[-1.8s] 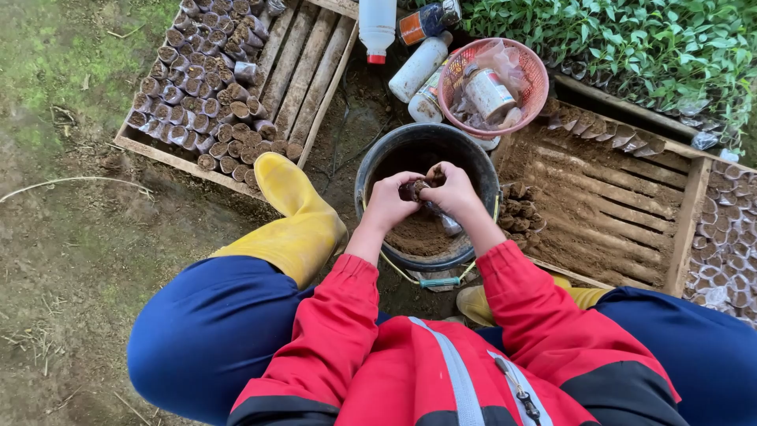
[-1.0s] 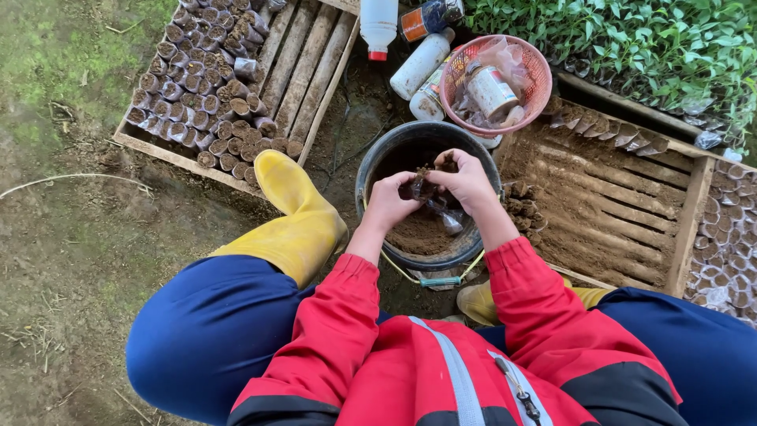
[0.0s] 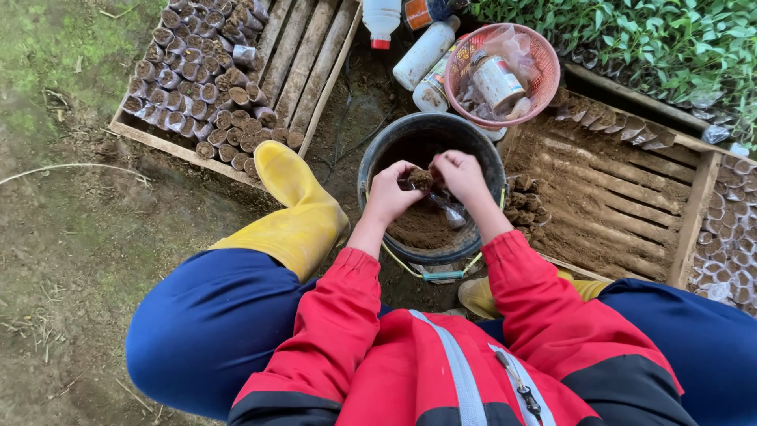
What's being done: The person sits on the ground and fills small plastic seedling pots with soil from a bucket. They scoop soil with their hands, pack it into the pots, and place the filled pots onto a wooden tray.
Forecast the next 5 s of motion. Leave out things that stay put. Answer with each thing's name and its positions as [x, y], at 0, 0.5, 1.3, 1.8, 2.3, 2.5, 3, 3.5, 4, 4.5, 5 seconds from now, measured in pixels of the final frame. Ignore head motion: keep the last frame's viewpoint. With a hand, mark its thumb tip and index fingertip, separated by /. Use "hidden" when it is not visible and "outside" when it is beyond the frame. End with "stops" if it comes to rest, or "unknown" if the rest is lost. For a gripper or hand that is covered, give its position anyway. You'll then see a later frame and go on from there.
small plastic seedling pot: [418, 180] [414, 177] [416, 176] [424, 182] [422, 185] [426, 183] [426, 182] [429, 182] [440, 184] [433, 188] [498, 185]
left hand: [425, 192]/[422, 172] [424, 188]/[421, 164] [424, 191]/[426, 169] [427, 197]/[432, 175] [431, 201]/[431, 178] [431, 201]/[432, 177] [431, 201]/[432, 173] [437, 200]/[436, 176] [449, 202]/[446, 177] [437, 204]/[435, 173] [437, 222]/[435, 191]
right hand: [436, 159]/[433, 167] [408, 229]/[408, 227] [422, 177]/[433, 161] [442, 150]/[445, 159] [457, 133]/[449, 159] [448, 137]/[450, 147] [429, 183]/[441, 170] [467, 135]/[457, 161] [471, 163]/[458, 153] [450, 214]/[441, 168] [507, 206]/[501, 187]

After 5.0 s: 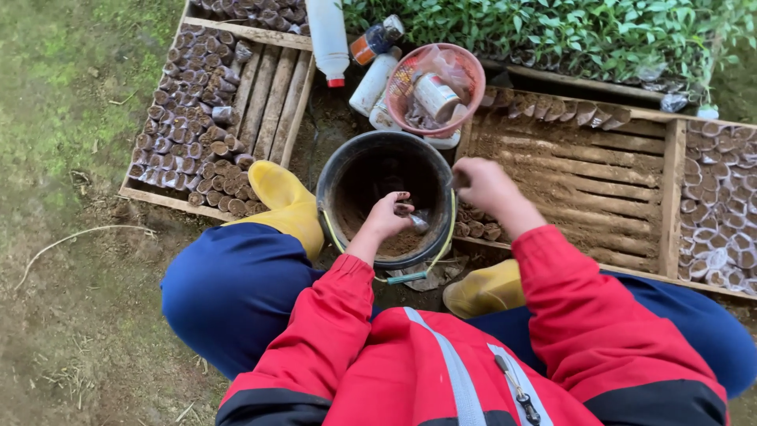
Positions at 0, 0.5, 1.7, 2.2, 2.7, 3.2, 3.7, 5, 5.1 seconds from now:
small plastic seedling pot: [459, 180] [509, 180] [486, 186] [486, 186] [486, 186] [486, 186] [486, 186] hidden hidden
small plastic seedling pot: [419, 222] [419, 222] [419, 222] [409, 220] [401, 210] [392, 202] stops
left hand: [411, 222]/[408, 195] [436, 244]/[438, 226] [390, 209]/[392, 209] [373, 228]/[375, 222] [387, 216]/[387, 208] [390, 204]/[386, 198] [381, 202]/[379, 195] stops
right hand: [464, 195]/[456, 179] [514, 186]/[515, 173] [493, 166]/[494, 166] [416, 226]/[417, 221] [413, 213]/[410, 206] [403, 208]/[400, 204] stops

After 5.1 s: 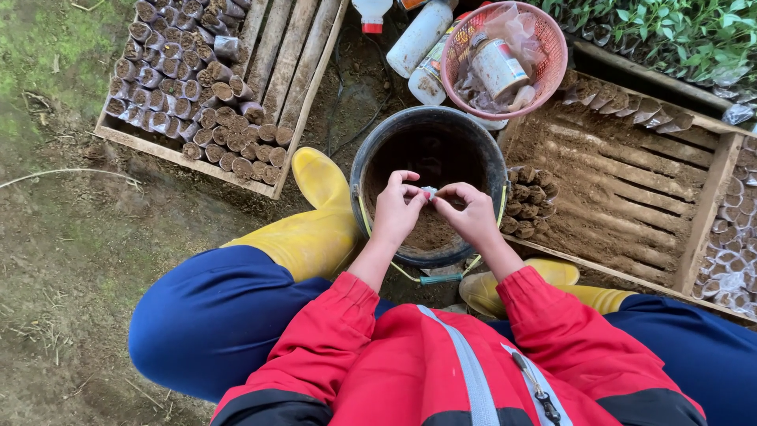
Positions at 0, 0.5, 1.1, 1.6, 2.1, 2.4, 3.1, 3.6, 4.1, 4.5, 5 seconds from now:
small plastic seedling pot: [429, 193] [430, 197] [425, 193] [421, 197] [419, 197] [419, 198] [422, 200] stops
left hand: [424, 194]/[416, 181] [423, 204]/[423, 199] [412, 203]/[424, 190] [410, 204]/[424, 187] [411, 204]/[421, 190] [412, 201]/[419, 194] [410, 208]/[420, 204] [419, 214]/[424, 207] stops
right hand: [438, 204]/[439, 197] [438, 195]/[436, 192] [443, 195]/[435, 183] [427, 236]/[428, 226] [426, 201]/[428, 201] [424, 201]/[428, 199] [447, 161]/[442, 171] [461, 151]/[450, 170] [462, 156]/[456, 184] [460, 158]/[453, 188] [461, 159]/[450, 183]

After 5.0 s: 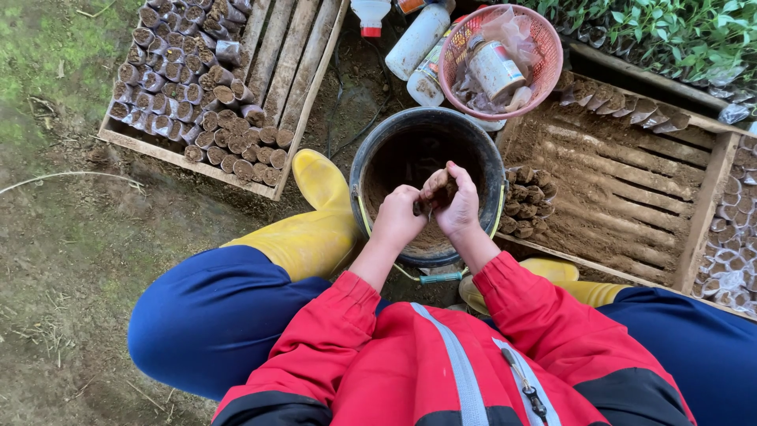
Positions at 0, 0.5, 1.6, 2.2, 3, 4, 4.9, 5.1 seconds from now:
small plastic seedling pot: [420, 206] [419, 201] [419, 201] [422, 197] [429, 196] [423, 183] [424, 190] [424, 193]
left hand: [419, 216]/[423, 207] [418, 209]/[424, 194] [423, 210]/[427, 196] [426, 206]/[432, 187] [425, 211]/[433, 187] [431, 196]/[429, 176] [433, 207]/[427, 186] [433, 210]/[428, 188]
right hand: [454, 160]/[444, 184] [420, 201]/[427, 192] [460, 157]/[451, 179] [427, 189]/[436, 184] [466, 139]/[459, 167] [415, 233]/[425, 218] [466, 139]/[455, 154] [464, 140]/[457, 163]

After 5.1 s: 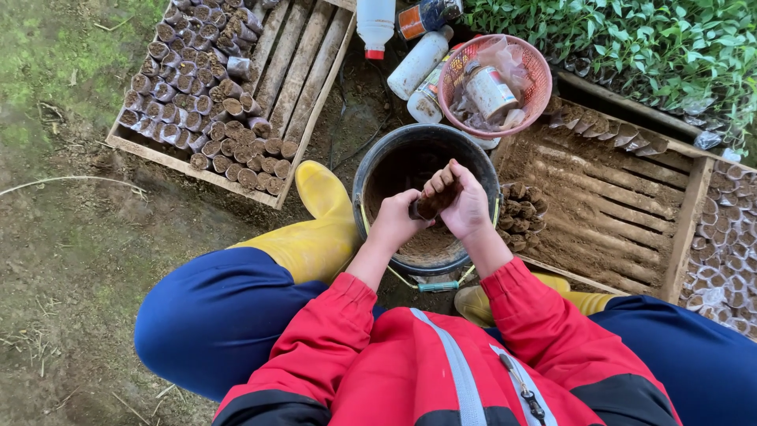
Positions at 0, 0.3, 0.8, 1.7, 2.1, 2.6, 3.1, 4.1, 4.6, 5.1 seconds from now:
small plastic seedling pot: [421, 209] [425, 208] [421, 206] [419, 206] [416, 203] [415, 199] [408, 200] [413, 203] [422, 207] [533, 220]
left hand: [430, 226]/[425, 205] [430, 227]/[426, 204] [431, 214]/[429, 198] [430, 219]/[426, 198] [429, 215]/[423, 194] [424, 213]/[424, 187] [418, 213]/[413, 190] [416, 217]/[407, 182] [417, 223]/[401, 181] [439, 217]/[436, 190]
right hand: [459, 159]/[452, 180] [460, 155]/[456, 172] [424, 207]/[431, 193] [450, 157]/[439, 184] [445, 160]/[416, 193] [403, 244]/[407, 233] [429, 206]/[425, 196] [429, 220]/[411, 172] [430, 218]/[425, 202] [529, 228]/[531, 209]

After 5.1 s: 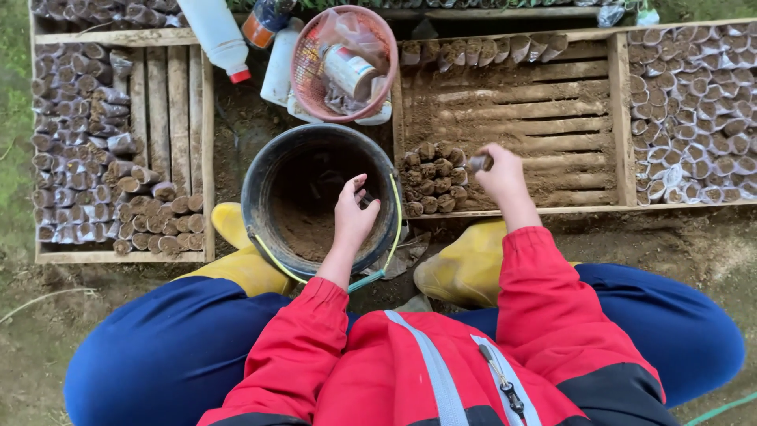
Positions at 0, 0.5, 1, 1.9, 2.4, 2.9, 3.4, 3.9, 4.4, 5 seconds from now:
small plastic seedling pot: [480, 163] [469, 199] [463, 195] hidden hidden hidden hidden hidden hidden hidden
small plastic seedling pot: hidden hidden hidden [376, 197] [369, 186] [342, 200] [340, 204] [329, 204] [330, 205] [347, 210]
left hand: [378, 201]/[366, 176] [375, 204]/[365, 176] [373, 208]/[360, 178] [338, 209]/[336, 188] [327, 212]/[326, 196] [338, 211]/[336, 194] [337, 217]/[338, 200] [313, 211]/[318, 212] [316, 212]/[328, 215] [335, 215]/[344, 208]
right hand: [479, 173]/[474, 154] [475, 206]/[468, 201] [468, 214]/[467, 185] [391, 195]/[381, 189] [379, 215]/[363, 186] [370, 237]/[337, 217] [365, 232]/[351, 237] [364, 213]/[341, 214] [354, 250]/[354, 239] [359, 198]/[363, 204]

